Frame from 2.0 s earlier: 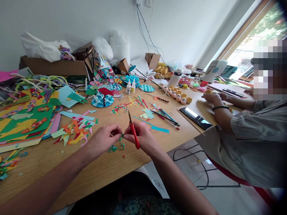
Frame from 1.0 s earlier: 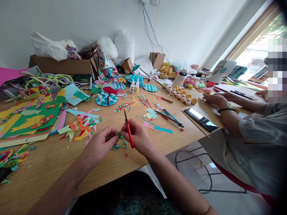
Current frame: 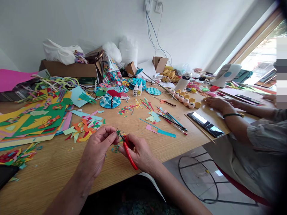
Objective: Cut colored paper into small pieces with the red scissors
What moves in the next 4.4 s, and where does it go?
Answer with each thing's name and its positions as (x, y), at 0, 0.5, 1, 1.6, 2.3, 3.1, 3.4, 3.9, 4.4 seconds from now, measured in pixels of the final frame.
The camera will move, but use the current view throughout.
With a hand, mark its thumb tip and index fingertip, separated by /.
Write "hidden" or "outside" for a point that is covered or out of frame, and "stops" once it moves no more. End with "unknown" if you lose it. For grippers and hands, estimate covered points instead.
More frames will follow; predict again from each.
red-handled scissors: (127, 149) (127, 150) (127, 151) (126, 153) (126, 153) (126, 154) (126, 154) (127, 156) (128, 157)
small green paper piece: (118, 133) (119, 134) (118, 135) (115, 136) (114, 137) (112, 136) (111, 136) (114, 138) (114, 140)
left hand: (118, 133)/(117, 132) (119, 135)/(118, 134) (118, 136)/(116, 135) (116, 136)/(114, 135) (116, 137)/(113, 136) (113, 137)/(111, 134) (116, 140)/(116, 141) (117, 142)/(119, 143) (117, 143)/(118, 146)
right hand: (118, 147)/(129, 150) (116, 149)/(129, 151) (117, 151)/(131, 154) (114, 153)/(127, 154) (115, 154)/(130, 155) (114, 155)/(129, 157) (114, 156)/(128, 158) (116, 157)/(126, 158) (117, 158)/(130, 159)

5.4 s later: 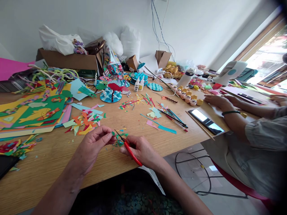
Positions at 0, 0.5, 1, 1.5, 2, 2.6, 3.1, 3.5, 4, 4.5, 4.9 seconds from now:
red-handled scissors: (129, 149) (124, 131) (128, 129) (129, 142) (126, 146) (125, 147) (126, 148) (128, 144) (137, 137) (142, 136) (147, 131)
small green paper piece: (113, 134) (119, 136) (119, 131) (115, 130) (114, 130) (114, 131) (113, 132) (110, 131) (121, 107) hidden hidden
left hand: (115, 135)/(113, 136) (119, 138)/(119, 141) (120, 133)/(120, 135) (115, 131)/(113, 132) (116, 131)/(115, 131) (116, 132)/(115, 133) (115, 133)/(114, 134) (112, 131)/(109, 132) (120, 109)/(119, 110) (120, 105)/(120, 106) (125, 127)/(127, 130)
right hand: (118, 151)/(129, 152) (120, 135)/(122, 135) (121, 132)/(124, 131) (121, 140)/(129, 141) (117, 145)/(128, 147) (116, 147)/(128, 148) (117, 148)/(129, 150) (121, 144)/(129, 145) (132, 136)/(138, 139) (137, 133)/(144, 136) (141, 129)/(145, 132)

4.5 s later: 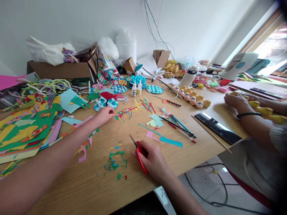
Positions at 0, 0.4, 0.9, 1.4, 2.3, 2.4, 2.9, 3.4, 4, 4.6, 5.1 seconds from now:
red-handled scissors: (139, 155) (146, 149) (145, 150) (144, 152) (123, 144) (122, 150) (123, 153) (129, 142) (125, 140) (126, 121) (126, 115)
left hand: (115, 115)/(115, 116) (120, 143)/(122, 147) (110, 166)/(113, 167) (112, 161)/(113, 165) (86, 128)/(90, 128) (84, 130)/(86, 130) (84, 130)/(85, 133) (87, 131)/(88, 132) (86, 123)/(88, 124) (104, 125)/(107, 130) (108, 132)/(109, 120)
right hand: (133, 151)/(142, 156) (138, 146)/(143, 150) (138, 147)/(143, 151) (137, 148)/(142, 153) (117, 144)/(123, 146) (118, 150)/(124, 151) (122, 151)/(125, 152) (129, 140)/(127, 143) (127, 138)/(126, 141) (114, 122)/(119, 126) (112, 117)/(119, 117)

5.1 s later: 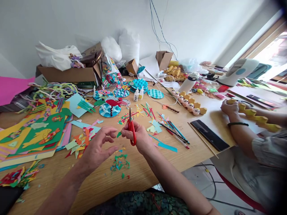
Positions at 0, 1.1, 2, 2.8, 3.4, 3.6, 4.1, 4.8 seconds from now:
red-handled scissors: (132, 128) (121, 146) (121, 150) (122, 153) (123, 155) stops
green paper scrap: (119, 134) (114, 129) (111, 133) (107, 135) (110, 139) stops
left hand: (117, 142)/(117, 133) (113, 131)/(114, 132) (111, 135)/(111, 135) (109, 136)/(110, 137) (111, 140)/(112, 140) (111, 140)/(112, 140) (110, 140)/(111, 141) (112, 142)/(115, 145)
right hand: (120, 131)/(126, 130) (112, 144)/(121, 146) (111, 148)/(123, 152) (113, 151)/(125, 155) (113, 154)/(125, 155) (113, 155)/(126, 156) (115, 156)/(127, 157) (113, 156)/(125, 158)

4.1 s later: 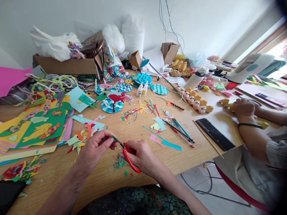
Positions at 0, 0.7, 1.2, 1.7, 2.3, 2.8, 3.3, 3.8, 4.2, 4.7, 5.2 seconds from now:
red-handled scissors: (128, 155) (127, 155) (128, 156) (128, 156) (128, 157) (128, 157) (129, 158) stops
green paper scrap: (114, 138) (114, 138) (115, 139) (113, 140) (113, 140) (115, 139) (115, 141) (113, 144) (113, 146) (111, 146) (119, 123)
left hand: (114, 138)/(115, 139) (116, 141)/(119, 144) (115, 141)/(116, 143) (113, 140)/(113, 141) (112, 140)/(113, 140) (115, 142)/(117, 144) (113, 143)/(115, 144) (112, 145)/(114, 146) (112, 147)/(114, 149) (110, 146)/(110, 149) (118, 123)/(118, 127)
right hand: (118, 155)/(131, 157) (117, 156)/(130, 157) (118, 156)/(130, 159) (117, 157)/(130, 160) (117, 159)/(130, 160) (117, 158)/(130, 159) (119, 160)/(131, 161) (119, 162)/(132, 162) (120, 162)/(132, 163) (120, 162)/(131, 164) (122, 166)/(132, 163)

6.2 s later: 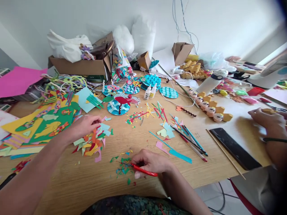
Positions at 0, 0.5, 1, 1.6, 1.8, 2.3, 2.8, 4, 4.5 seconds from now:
red-handled scissors: (140, 169) (140, 168) (139, 169) (138, 169) (138, 163) (133, 143) (137, 148) (138, 149) (137, 134)
pink paper strip: (103, 119) (103, 119) (103, 119) (103, 119) (103, 119) (103, 119) (103, 119) (98, 114) (113, 130)
left hand: (101, 124)/(102, 125) (92, 139)/(96, 136) (81, 140)/(84, 140) (84, 140)/(85, 142) (95, 144)/(95, 145) (117, 147)/(113, 152) (102, 141)/(101, 145) (98, 115)/(97, 119) (114, 133)/(115, 128)
right hand: (133, 179)/(142, 174) (134, 180)/(139, 172) (132, 180)/(139, 174) (132, 181)/(140, 174) (133, 181)/(136, 170) (123, 143)/(128, 146) (129, 149)/(133, 151) (133, 146)/(137, 151) (125, 138)/(129, 137)

